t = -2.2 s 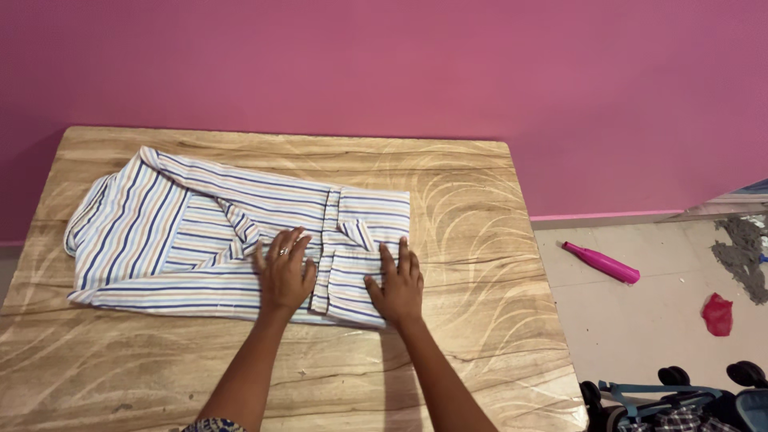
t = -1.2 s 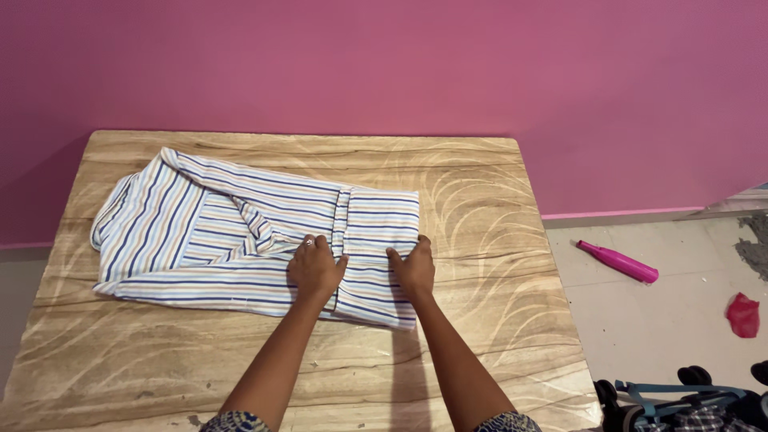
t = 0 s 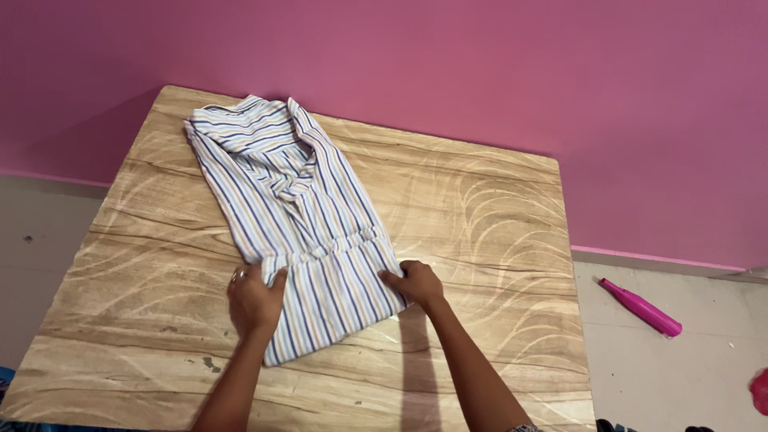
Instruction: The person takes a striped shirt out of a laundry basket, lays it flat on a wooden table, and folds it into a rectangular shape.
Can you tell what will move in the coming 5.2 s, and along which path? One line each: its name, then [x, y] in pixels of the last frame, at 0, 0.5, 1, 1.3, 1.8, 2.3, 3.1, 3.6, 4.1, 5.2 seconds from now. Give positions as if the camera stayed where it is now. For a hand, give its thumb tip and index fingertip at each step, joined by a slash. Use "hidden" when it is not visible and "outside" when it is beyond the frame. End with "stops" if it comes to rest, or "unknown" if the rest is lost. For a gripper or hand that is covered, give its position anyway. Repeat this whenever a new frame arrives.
striped shirt: [298, 226] [297, 227] [301, 238] [302, 237] [296, 242] [300, 246] [303, 249] [302, 239] [297, 243] [303, 238]
left hand: [285, 268]/[260, 267] [265, 295]/[256, 304] [261, 300]/[264, 305] [255, 300]/[261, 304] [305, 333]/[294, 301] [317, 337]/[314, 299] [274, 412]/[290, 348] [285, 380]/[291, 359] [246, 335]/[257, 329] [243, 266]/[246, 280]
right hand: [381, 272]/[400, 280] [388, 264]/[396, 269] [393, 278]/[399, 268] [390, 267]/[394, 277] [360, 305]/[362, 273] [328, 323]/[326, 289] [398, 339]/[391, 291] [405, 328]/[393, 304] [406, 282]/[397, 281] [373, 243]/[384, 248]

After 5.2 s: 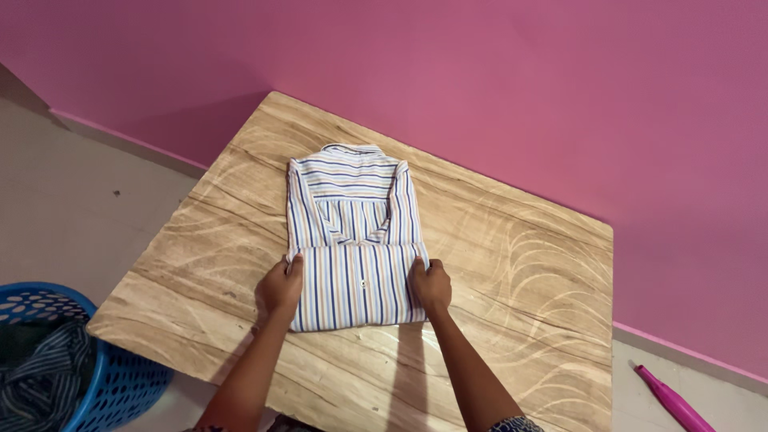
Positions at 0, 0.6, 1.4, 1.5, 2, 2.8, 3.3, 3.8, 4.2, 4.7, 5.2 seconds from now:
left hand: [300, 254]/[298, 267] [288, 253]/[291, 266] [344, 286]/[329, 255] [342, 288]/[327, 256] [350, 262]/[327, 232] [346, 212]/[310, 178] [331, 203]/[310, 174] [303, 325]/[317, 276] [308, 311]/[314, 290] [292, 252]/[300, 243] [309, 225]/[298, 220]
right hand: [419, 259]/[427, 266] [424, 262]/[421, 267] [378, 282]/[386, 255] [380, 276]/[390, 251] [377, 245]/[402, 222] [388, 201]/[416, 177] [392, 195]/[415, 174] [415, 312]/[416, 264] [423, 314]/[419, 288] [435, 251]/[435, 233] [412, 213]/[413, 213]

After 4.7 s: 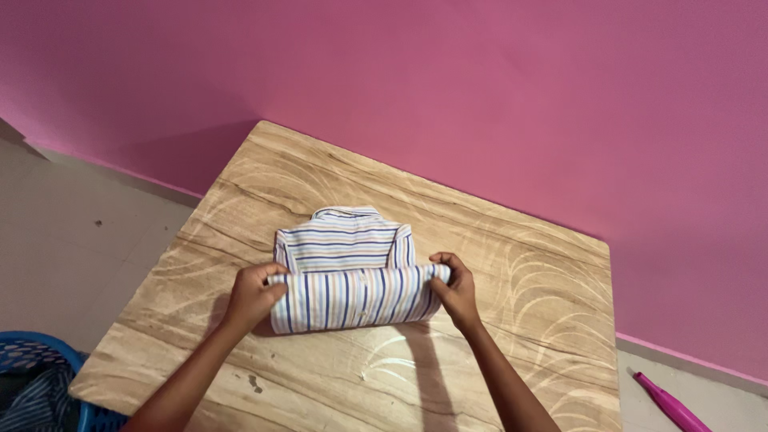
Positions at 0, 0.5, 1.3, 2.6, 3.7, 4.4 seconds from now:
striped shirt: [353, 274] [352, 275] [355, 256] [352, 255] [356, 270] [370, 251]
left hand: [286, 291]/[293, 281] [302, 258]/[290, 253] [305, 224]/[286, 218] [347, 253]/[336, 225] [304, 243]/[296, 250] [313, 294]/[336, 268]
right hand: [431, 283]/[431, 264] [406, 241]/[408, 240] [407, 229]/[414, 232] [383, 250]/[412, 227] [412, 247]/[416, 255] [442, 266]/[444, 257]

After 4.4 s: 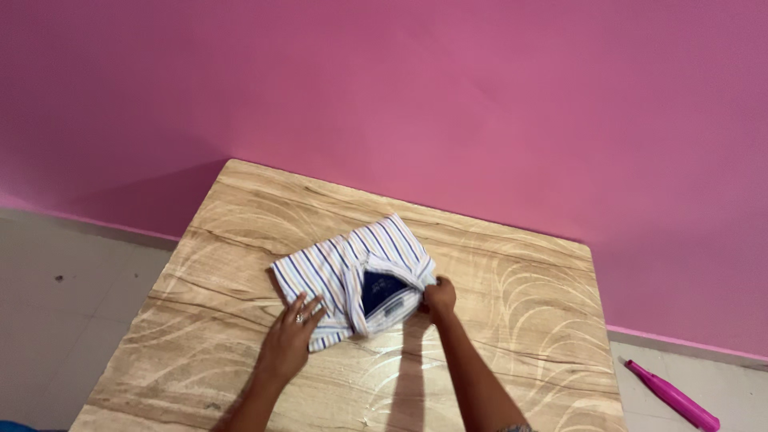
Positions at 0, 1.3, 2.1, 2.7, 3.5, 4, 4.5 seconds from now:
striped shirt: [354, 280] [366, 304] [381, 323] stops
left hand: [298, 337]/[320, 306] [322, 325]/[307, 342] [326, 294]/[314, 284] [331, 285]/[320, 279] [335, 290]/[318, 262] [331, 272]/[326, 272] [326, 274]/[323, 248]
right hand: [430, 285]/[431, 275] [438, 316]/[454, 306] [451, 306]/[460, 309] [455, 307]/[460, 307] [418, 311]/[442, 289] stops

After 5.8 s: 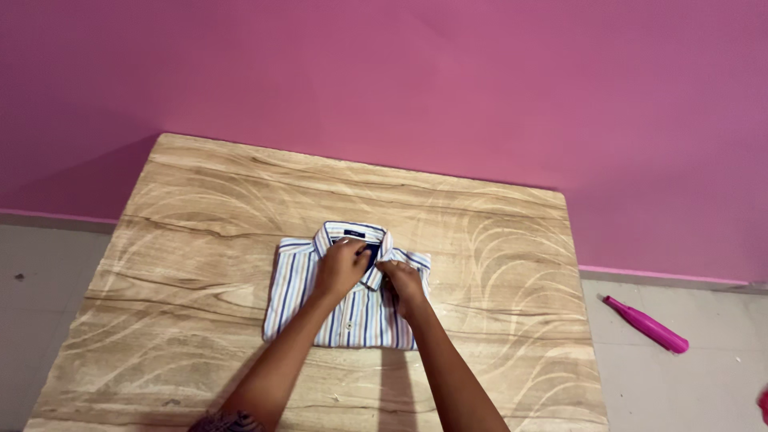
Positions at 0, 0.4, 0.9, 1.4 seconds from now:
left hand: [366, 251]/[362, 243] [386, 257]/[381, 262] [388, 273]/[377, 274] [385, 271]/[382, 268]
right hand: [380, 266]/[390, 274] [396, 262]/[396, 265] stops

